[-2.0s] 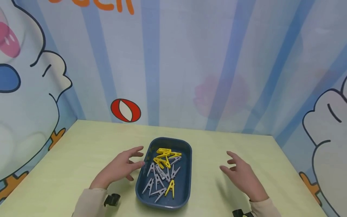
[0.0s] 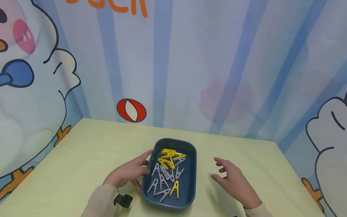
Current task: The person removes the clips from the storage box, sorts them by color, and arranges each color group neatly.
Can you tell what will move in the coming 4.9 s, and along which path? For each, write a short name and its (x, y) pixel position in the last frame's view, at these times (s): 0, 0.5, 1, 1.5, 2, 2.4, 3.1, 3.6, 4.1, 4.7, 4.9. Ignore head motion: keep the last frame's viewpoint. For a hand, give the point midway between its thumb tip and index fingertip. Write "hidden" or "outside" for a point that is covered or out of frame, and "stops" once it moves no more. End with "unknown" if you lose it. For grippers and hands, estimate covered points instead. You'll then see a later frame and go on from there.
gray plastic clothespin: (179, 173) (179, 173) (179, 173) (179, 173) (179, 173) (176, 176) hidden hidden (179, 161) (190, 155) (195, 153)
right hand: (209, 162) (201, 162) (190, 160) (182, 159) (178, 164) (174, 166) (172, 169) (173, 167) (178, 157) (188, 148) (193, 146)

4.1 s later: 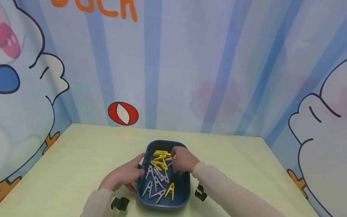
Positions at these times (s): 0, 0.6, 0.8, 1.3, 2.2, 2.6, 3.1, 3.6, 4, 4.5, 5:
gray plastic clothespin: (173, 160) (183, 155) (189, 152) (197, 156) (194, 163) stops
right hand: (172, 157) (182, 148) (186, 146) (194, 150) (195, 158) (194, 158) (193, 156) (184, 144) (171, 151) (165, 163) (162, 171)

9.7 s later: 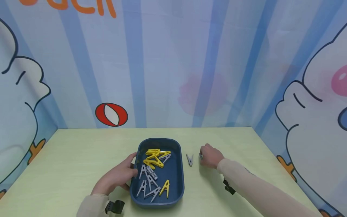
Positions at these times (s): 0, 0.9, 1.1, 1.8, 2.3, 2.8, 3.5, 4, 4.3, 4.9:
yellow plastic clothespin: (165, 188) (165, 188) (165, 188) (165, 188) (165, 188) (165, 188) (164, 193) (162, 191) (162, 183) (174, 162)
right hand: (201, 155) (200, 155) (199, 153) (183, 147) (167, 163) (166, 180) (161, 183) (158, 183) (159, 175) (171, 158)

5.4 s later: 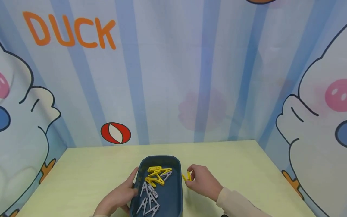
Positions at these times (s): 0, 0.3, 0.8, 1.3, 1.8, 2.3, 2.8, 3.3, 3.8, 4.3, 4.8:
yellow plastic clothespin: (188, 178) (191, 182) (193, 193) (191, 195) stops
right hand: (185, 172) (190, 177) (193, 186) (191, 188) (190, 186) (182, 167) (166, 169) (157, 173) (156, 177) (155, 177) (159, 176)

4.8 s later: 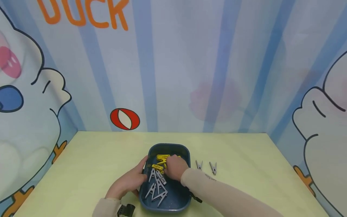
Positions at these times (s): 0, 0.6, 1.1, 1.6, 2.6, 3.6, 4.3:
yellow plastic clothespin: (165, 166) (167, 164) (175, 158) (192, 159) (212, 180) (215, 185) (215, 186)
right hand: (167, 164) (169, 161) (176, 153) (191, 155) (211, 177) (212, 179) (198, 157)

